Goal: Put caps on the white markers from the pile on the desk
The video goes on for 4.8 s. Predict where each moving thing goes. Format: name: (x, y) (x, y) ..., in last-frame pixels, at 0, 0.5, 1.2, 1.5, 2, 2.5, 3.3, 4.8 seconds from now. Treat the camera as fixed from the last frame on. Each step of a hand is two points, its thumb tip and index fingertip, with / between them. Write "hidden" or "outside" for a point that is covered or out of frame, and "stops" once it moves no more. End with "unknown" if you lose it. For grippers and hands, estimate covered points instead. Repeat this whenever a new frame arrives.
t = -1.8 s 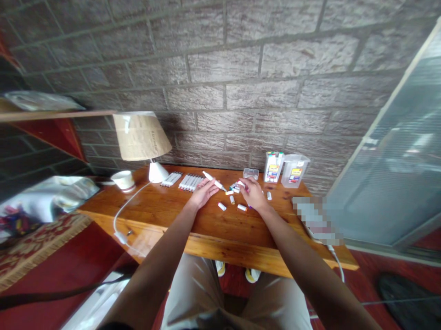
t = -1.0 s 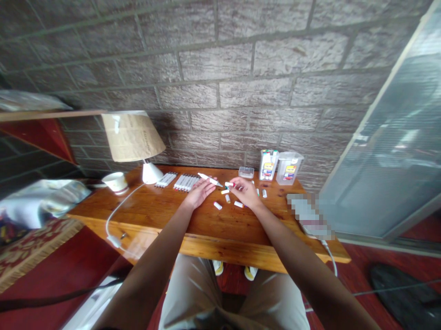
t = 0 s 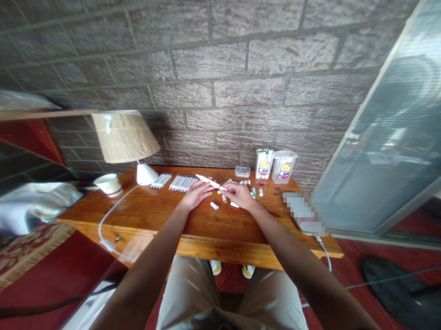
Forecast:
white marker: (209, 182) (211, 182) (233, 176) (239, 174) (239, 175) (242, 173) hidden (239, 177)
right hand: (221, 191)/(220, 191) (221, 191)/(219, 189) (230, 179)/(227, 176) (238, 174)/(234, 177) (238, 174)/(234, 176) (242, 170)/(238, 179) unknown

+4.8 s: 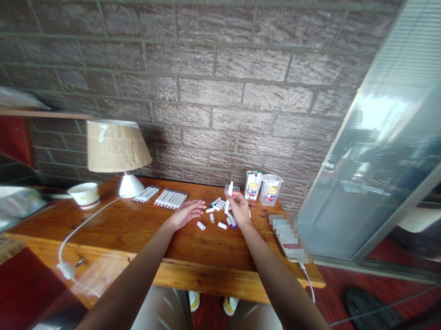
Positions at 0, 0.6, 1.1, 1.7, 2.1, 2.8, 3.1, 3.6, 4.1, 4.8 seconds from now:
white marker: (229, 197) (228, 198) (253, 169) (253, 176) hidden hidden hidden hidden hidden hidden
white marker: hidden hidden hidden hidden hidden hidden hidden (191, 200) (208, 207) (208, 207)
left hand: (201, 202)/(204, 203) (201, 202)/(204, 203) (202, 203)/(204, 203) (201, 202)/(204, 204) (202, 202)/(204, 204) (191, 199)/(191, 198) (192, 206)/(190, 199) (193, 208)/(192, 205) (199, 205)/(201, 206) (178, 200)/(173, 197)
right hand: (227, 195)/(229, 194) (227, 195)/(229, 194) (252, 169)/(253, 171) (256, 174)/(255, 174) (238, 185)/(236, 185) (226, 198)/(230, 211) stops

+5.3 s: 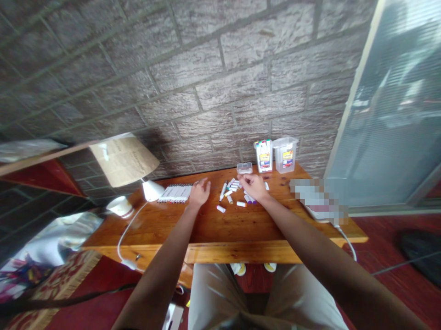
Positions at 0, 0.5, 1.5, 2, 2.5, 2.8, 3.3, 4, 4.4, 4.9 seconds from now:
white marker: (223, 192) (223, 192) (221, 190) (219, 191) (222, 190) (218, 189) (211, 191) stops
white marker cap: (220, 209) (220, 209) (220, 209) (220, 209) (220, 209) (221, 209) (231, 198) (232, 186) stops
left hand: (208, 184)/(208, 181) (211, 189)/(213, 191) (218, 194)/(219, 191) (217, 192)/(217, 191) (222, 195)/(224, 195) (217, 190)/(217, 202) (213, 190)/(214, 194) (213, 191)/(214, 195) (210, 189)/(212, 189) (212, 191)/(213, 190)
right hand: (238, 176)/(244, 188) (234, 184)/(238, 193) (233, 186)/(236, 193) (234, 186)/(237, 193) (233, 186)/(236, 193) (216, 206)/(219, 202) (228, 200)/(229, 200) (231, 187)/(230, 183) (231, 191)/(229, 189) (230, 191)/(229, 190)

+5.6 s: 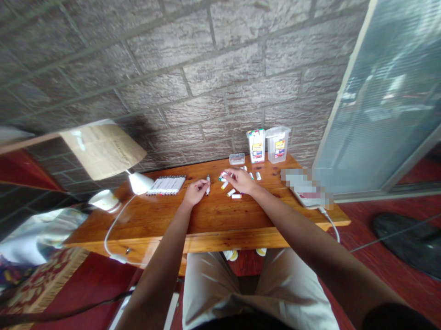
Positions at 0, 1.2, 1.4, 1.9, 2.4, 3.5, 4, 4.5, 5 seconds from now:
right hand: (224, 176)/(222, 175) (224, 178)/(222, 179) (230, 173)/(230, 177) (229, 185)/(224, 186) (228, 178)/(224, 179) (230, 183)/(225, 182) (229, 183)/(224, 182) (227, 182)/(222, 181) (228, 185)/(226, 186)

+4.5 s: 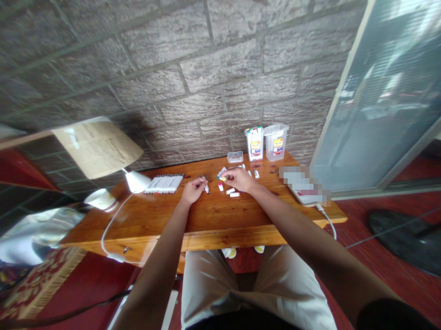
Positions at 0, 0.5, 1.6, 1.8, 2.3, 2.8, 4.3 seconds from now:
right hand: (225, 181)/(220, 179) (226, 183)/(224, 184) (225, 172)/(225, 177) (225, 171)/(227, 178) stops

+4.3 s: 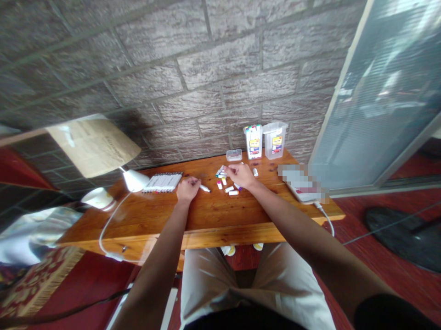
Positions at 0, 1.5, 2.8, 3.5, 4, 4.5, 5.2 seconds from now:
white marker: (202, 186) (201, 189) (200, 177) (199, 178) (200, 180) (200, 181) (208, 183)
right hand: (224, 168)/(228, 177) (224, 167)/(227, 176) (225, 167)/(228, 177) (225, 167)/(228, 177) (224, 167)/(227, 177) (222, 169)/(227, 178) (215, 190)/(209, 193)

